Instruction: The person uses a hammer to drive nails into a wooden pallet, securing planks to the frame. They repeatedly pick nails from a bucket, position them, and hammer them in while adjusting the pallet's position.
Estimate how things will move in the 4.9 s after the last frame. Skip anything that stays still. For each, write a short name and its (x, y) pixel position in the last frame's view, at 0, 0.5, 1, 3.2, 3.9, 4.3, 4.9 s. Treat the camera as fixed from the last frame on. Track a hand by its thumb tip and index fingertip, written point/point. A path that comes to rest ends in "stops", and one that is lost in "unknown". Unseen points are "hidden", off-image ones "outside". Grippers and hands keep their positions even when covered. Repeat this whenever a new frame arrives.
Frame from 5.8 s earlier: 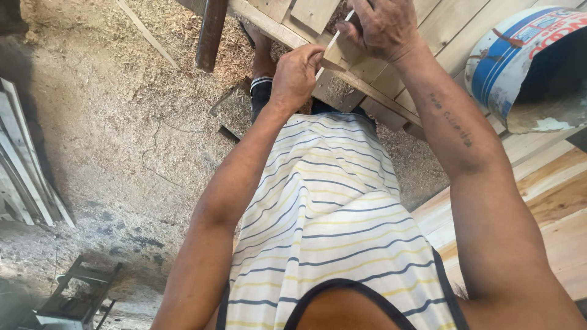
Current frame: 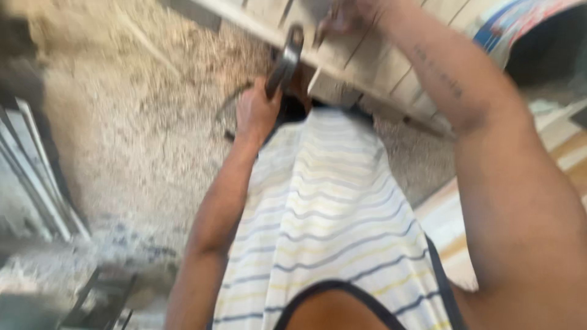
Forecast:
claw hammer with wooden handle: (284, 64) (278, 58) (277, 60) (304, 111) outside outside outside
blue and white nail bucket: (537, 50) (537, 50) (537, 50) (537, 50) (522, 56) (472, 46) (462, 35)
left hand: (280, 87)/(269, 84) (291, 87)/(278, 89) (292, 84)/(282, 88) (323, 111)/(313, 107) (252, 12)/outside (257, 7)/outside (268, 7)/outside

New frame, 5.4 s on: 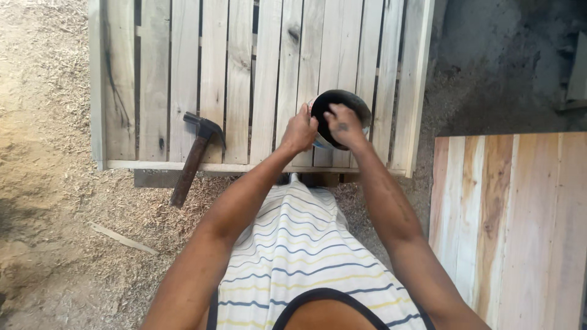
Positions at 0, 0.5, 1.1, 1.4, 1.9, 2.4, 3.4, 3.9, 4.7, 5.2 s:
blue and white nail bucket: (339, 119) (259, 92) (242, 92) stops
pale wooden plank: (309, 69) (309, 69) (309, 69) (309, 69) (309, 69) (309, 69) (309, 69) (310, 65) (334, 55) (312, 59)
handful of nails: hidden (399, 160) (394, 160) (397, 158) (363, 157) (335, 160) (320, 169) (316, 169) hidden hidden
left hand: (315, 116)/(308, 109) (236, 100)/(241, 96) (324, 170)/(315, 163) (344, 173)/(329, 160) (313, 175)/(293, 161) (310, 175)/(291, 161) (311, 167)/(294, 160) (311, 167)/(291, 161) (331, 153)/(315, 141) (310, 131)/(308, 129)
right hand: (324, 111)/(328, 103) (395, 159)/(395, 156) (376, 166)/(390, 159) (382, 169)/(394, 158) (349, 177)/(355, 156) (330, 166)/(331, 156) (316, 164)/(316, 165) (313, 165)/(315, 166) (332, 149)/(324, 149) (315, 141)/(308, 143)

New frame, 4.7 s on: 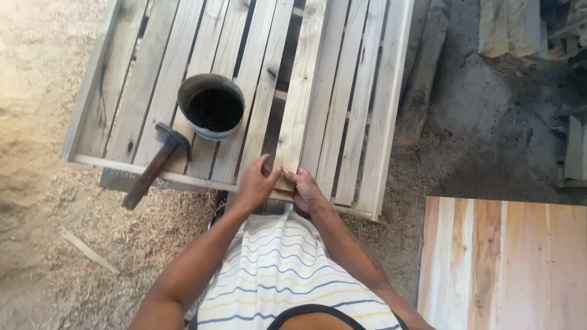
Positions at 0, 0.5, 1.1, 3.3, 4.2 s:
claw hammer with wooden handle: (159, 161) (159, 161) (159, 161) (177, 160) (276, 197)
pale wooden plank: (302, 87) (290, 93) (269, 160) stops
left hand: (280, 171)/(268, 158) (275, 154)/(274, 153) (242, 176)/(243, 176) (186, 170)/(182, 175) (297, 193)/(295, 195)
right hand: (286, 170)/(280, 169) (276, 163)/(271, 165) (275, 177)/(286, 182) (215, 107)/(218, 115) (304, 195)/(302, 202)

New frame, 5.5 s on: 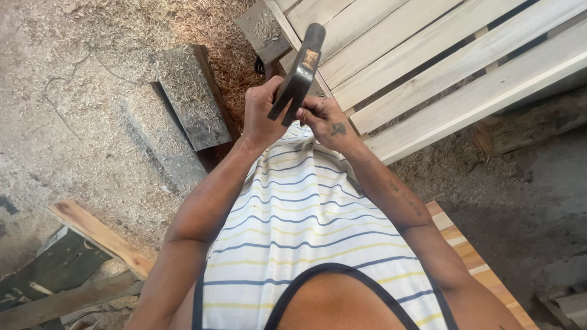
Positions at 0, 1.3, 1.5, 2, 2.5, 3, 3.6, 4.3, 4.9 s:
claw hammer with wooden handle: (297, 78) (279, 89) (264, 87) (256, 74) (255, 62) (277, 51) (272, 46) (274, 68) (278, 62)
handful of nails: (305, 110) (307, 100) (306, 110) (323, 58) (320, 30) (321, 35) (323, 30) (301, 95) (330, 60)
left hand: (300, 94)/(288, 96) (297, 103)/(294, 103) (290, 104)/(288, 104) (278, 92)/(272, 93) (272, 70)/(266, 72) (290, 56)/(276, 42) (284, 63)/(275, 48) (288, 89)/(283, 90) (294, 78)/(286, 78)
right hand: (294, 111)/(286, 112) (316, 92)/(310, 95) (310, 99)/(301, 103) (309, 53)/(307, 49) (310, 18)/(309, 20) (312, 25)/(324, 39) (310, 23)/(306, 21) (291, 99)/(292, 96) (320, 48)/(320, 43)

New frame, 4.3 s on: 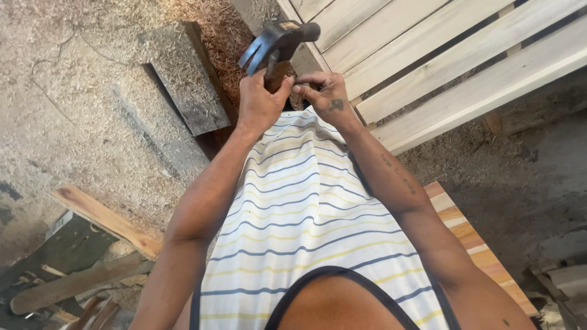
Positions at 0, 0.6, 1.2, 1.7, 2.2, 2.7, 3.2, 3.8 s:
claw hammer with wooden handle: (275, 55) (280, 49) (303, 45) (305, 53) (298, 64) (306, 64) (325, 76) (302, 65)
handful of nails: (305, 83) (336, 44) (332, 48) (337, 74) (323, 95) (354, 67) (348, 72) (381, 63)
left hand: (290, 78)/(285, 79) (298, 67)/(289, 66) (306, 67)/(291, 60) (315, 82)/(309, 79) (307, 94)/(302, 92) (315, 91)/(303, 96) (322, 95)/(310, 87) (306, 88)/(294, 92)
right hand: (294, 88)/(295, 84) (325, 30)/(325, 25) (330, 41)/(328, 35) (363, 44)/(321, 52) (315, 90)/(306, 94) (347, 60)/(344, 53) (344, 63)/(345, 63) (372, 64)/(373, 56)

